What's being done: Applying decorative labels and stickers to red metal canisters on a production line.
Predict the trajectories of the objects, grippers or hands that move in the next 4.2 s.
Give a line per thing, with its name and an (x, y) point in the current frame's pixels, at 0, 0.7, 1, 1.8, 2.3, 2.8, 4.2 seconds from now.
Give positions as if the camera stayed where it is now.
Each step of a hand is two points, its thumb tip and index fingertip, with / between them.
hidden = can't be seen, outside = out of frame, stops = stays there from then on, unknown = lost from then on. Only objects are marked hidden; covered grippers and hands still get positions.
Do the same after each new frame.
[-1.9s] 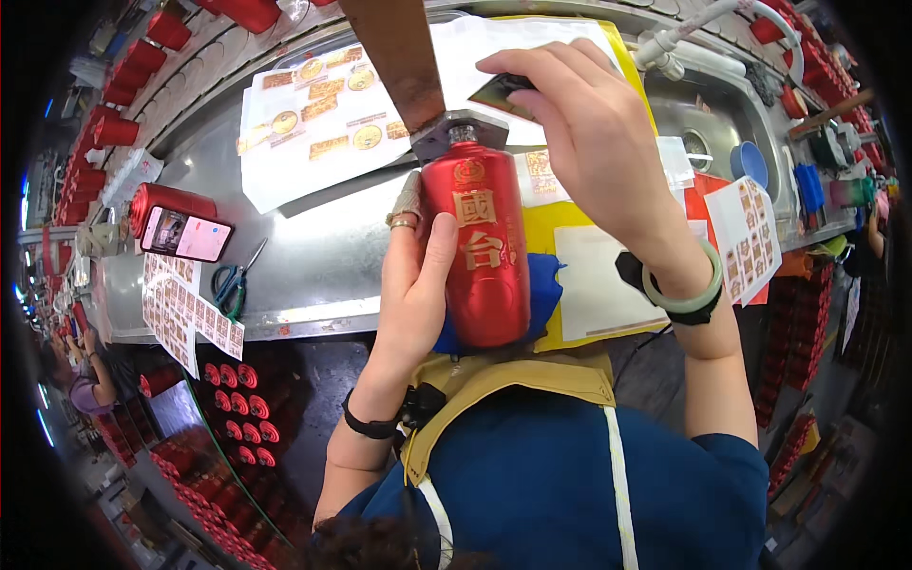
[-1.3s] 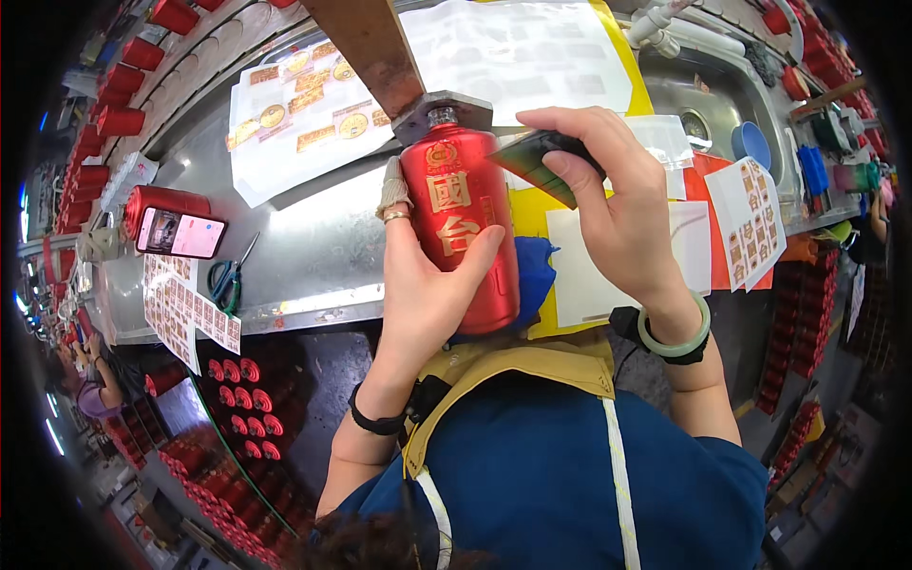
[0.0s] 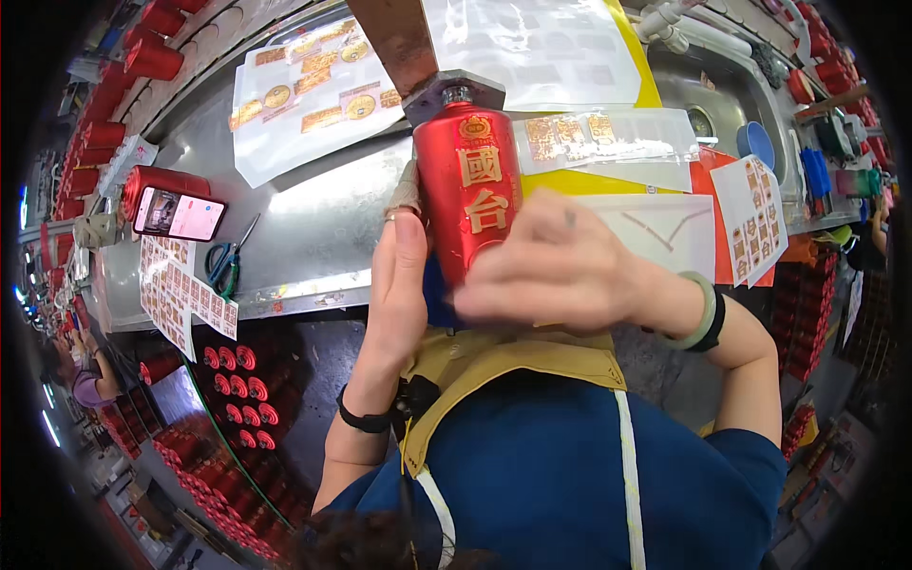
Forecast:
dark green scraper card: hidden (630, 23) (702, 82) hidden hidden hidden (747, 73)
gold label strip with round medallion: (359, 105) (359, 105) (359, 105) (359, 105) (376, 98) (351, 91) (786, 136)
left hand: (401, 214)/(429, 168) (498, 259)/(478, 152) (508, 325)/(515, 227) (404, 119)/(371, 98) (410, 125)/(376, 114) (356, 161)/(306, 125) (637, 153)/(633, 42)
right hand: (507, 277)/(477, 275) (639, 20)/outside (655, 55)/(663, 50) (428, 62)/(428, 50) (450, 81)/(457, 64) (434, 67)/(423, 53) (728, 72)/(724, 59)

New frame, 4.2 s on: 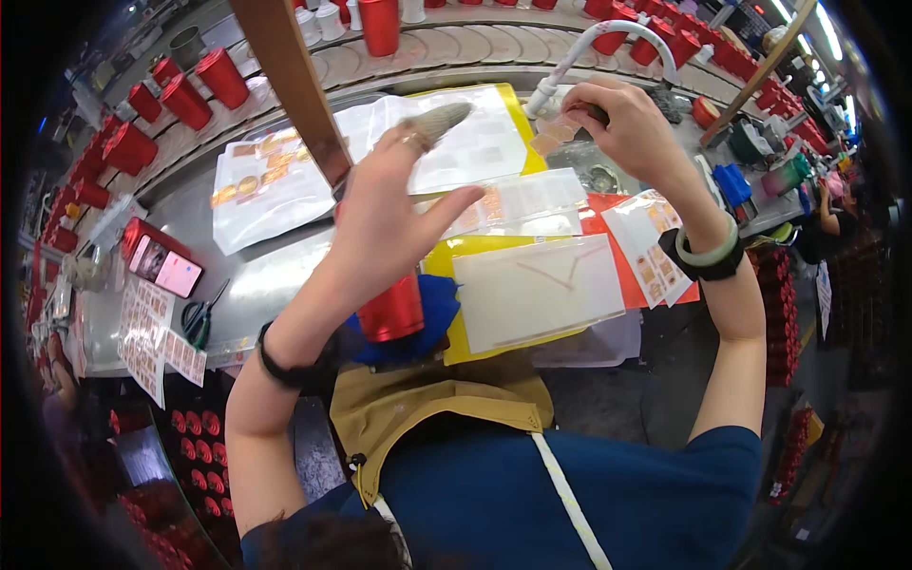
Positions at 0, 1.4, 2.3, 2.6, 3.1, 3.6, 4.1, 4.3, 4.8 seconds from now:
dark green scraper card: (596, 113) (475, 277) (467, 274) (464, 274) (479, 303) (461, 285) (467, 288) (468, 286) (470, 281)
gold label strip with round medallion: (553, 135) (343, 324) (360, 299) (365, 298) stops
left hand: (472, 195)/(456, 120) (309, 309)/(337, 280) (345, 299)/(344, 285) (350, 302)/(348, 293) (345, 298)/(351, 286) (361, 311)/(351, 294) (354, 306)/(351, 288) (357, 309)/(353, 294) (358, 305)/(354, 283)
right hand: (578, 119)/(573, 108) (448, 288)/(442, 284) (422, 278)/(428, 283) (420, 292)/(429, 289) (442, 256)/(437, 280) (423, 293)/(424, 294) (424, 300)/(428, 294) (424, 296)/(424, 295) (424, 286)/(427, 289)

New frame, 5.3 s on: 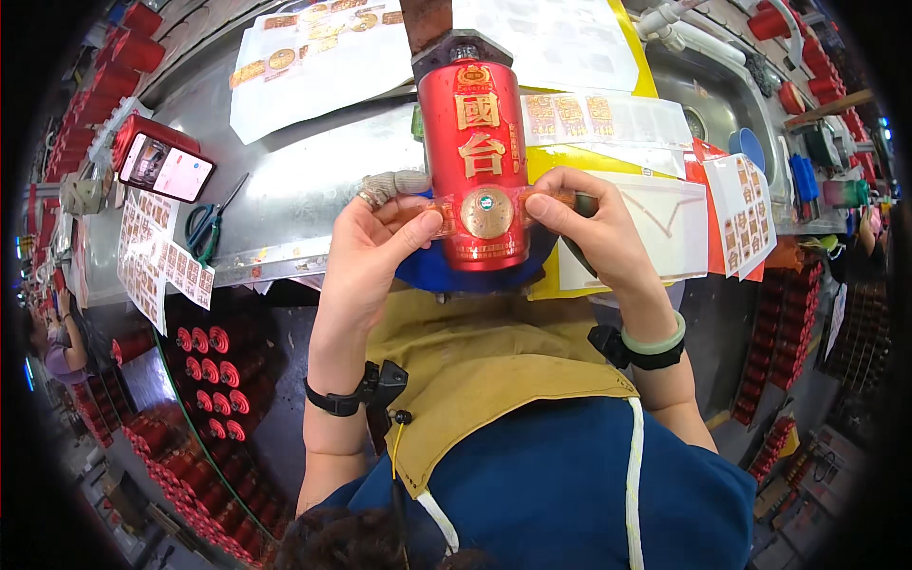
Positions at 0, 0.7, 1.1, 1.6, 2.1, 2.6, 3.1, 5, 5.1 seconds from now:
dark green scraper card: (583, 214) (582, 213) (583, 215) (582, 214) (586, 206) (547, 241) (567, 235) (576, 227) (576, 227)
left hand: (430, 214)/(423, 182) (433, 213)/(425, 184) (435, 213)/(425, 184) (436, 212)/(424, 183) (436, 213)/(422, 181) (477, 278)/(426, 193) (500, 263)/(434, 171) (459, 217)/(433, 147) (461, 216)/(434, 146)
right hand: (528, 207)/(523, 206) (528, 209)/(521, 208) (528, 207)/(523, 206) (527, 207)/(527, 207) (531, 207)/(536, 197) (499, 256)/(534, 143) (496, 268)/(538, 137) (534, 210)/(549, 207) (536, 210)/(551, 206)

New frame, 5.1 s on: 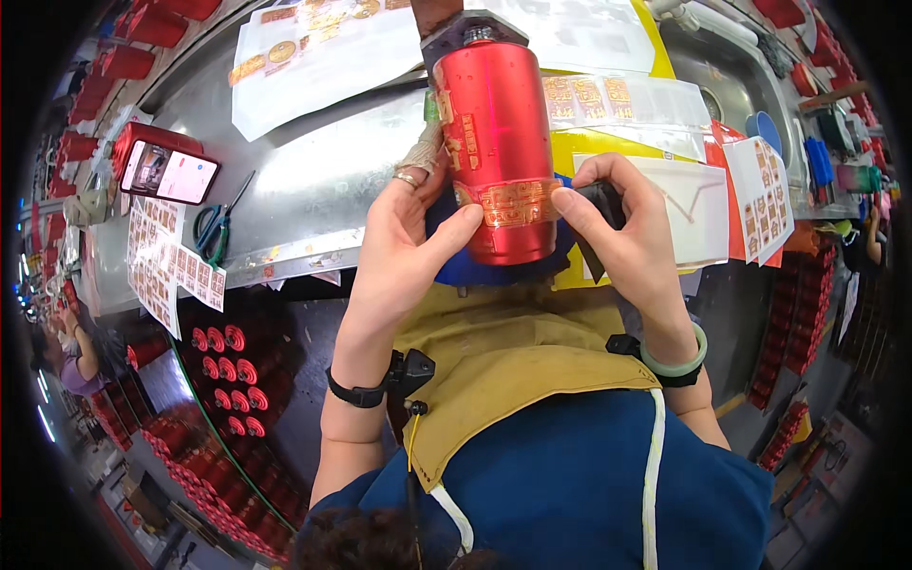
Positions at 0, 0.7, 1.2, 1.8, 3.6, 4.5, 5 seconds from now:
dark green scraper card: (600, 214) (597, 210) (595, 208) (596, 207) (560, 159) (542, 175) (597, 174)
left hand: (481, 206)/(448, 133) (479, 206)/(453, 144) (484, 201)/(459, 140) (487, 199)/(451, 127) (517, 262)/(428, 130) (513, 234)/(430, 132) (515, 257)/(513, 190)

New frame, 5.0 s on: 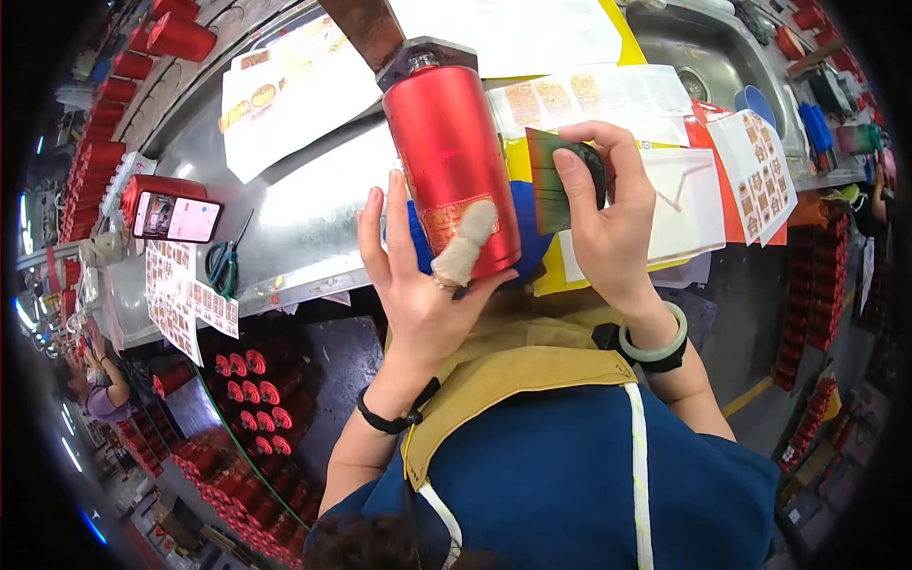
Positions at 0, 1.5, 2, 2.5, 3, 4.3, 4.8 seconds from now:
dark green scraper card: (561, 178) (544, 226) (546, 224) (565, 212) (552, 199) (553, 189) (551, 187)
gold label strip with round medallion: (447, 224) (476, 216) (479, 216) (477, 217) (475, 219) stops
left hand: (497, 268)/(478, 205) (428, 222)/(412, 154) (439, 228)/(413, 158) (418, 232)/(401, 189) (421, 236)/(411, 168) (423, 226)/(394, 174) (419, 223)/(391, 174)
right hand: (559, 158)/(567, 137) (492, 260)/(506, 156) (496, 255)/(507, 156) (499, 243)/(515, 161) (495, 219)/(504, 153) (490, 213)/(503, 155) (488, 206)/(506, 152)

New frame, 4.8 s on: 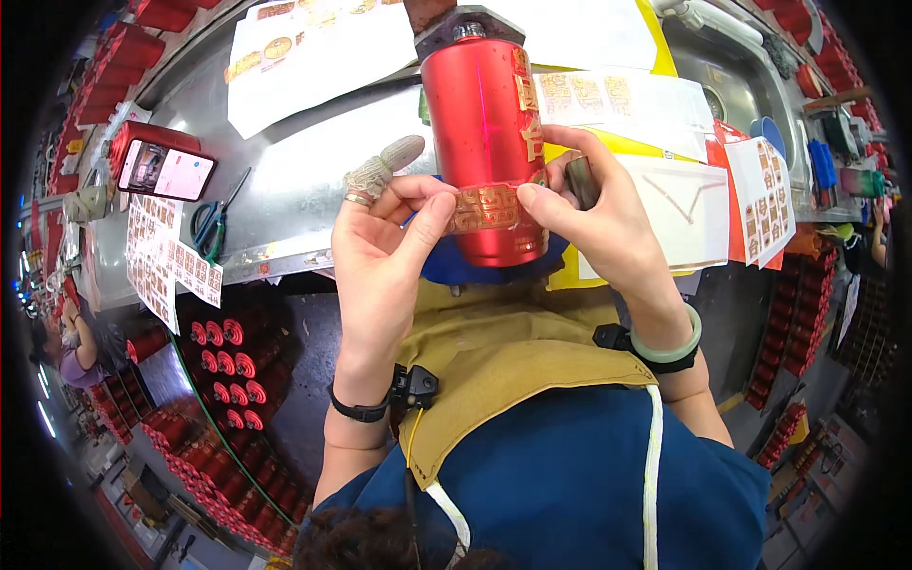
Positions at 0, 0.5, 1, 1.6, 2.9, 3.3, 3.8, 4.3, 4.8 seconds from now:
dark green scraper card: (581, 181) (582, 183) (584, 184) (595, 191) hidden (500, 110) (614, 162) (579, 191) (579, 190)
gold label strip with round medallion: (496, 205) (495, 205) (497, 206) (516, 202) (513, 203) (512, 199) (513, 195) (508, 193) (505, 193)
left hand: (445, 200)/(417, 144) (447, 198)/(420, 146) (454, 200)/(422, 142) (440, 196)/(433, 140) (504, 247)/(452, 172) (523, 246)/(433, 165) (501, 254)/(438, 152) (484, 220)/(429, 139) (479, 215)/(424, 137)
right hand: (519, 192)/(536, 139) (517, 194)/(535, 138) (514, 199)/(536, 136) (537, 197)/(550, 143) (547, 183)/(489, 155) (556, 127)/(507, 104) (617, 137)/(602, 93) (513, 209)/(536, 140) (516, 205)/(533, 137)

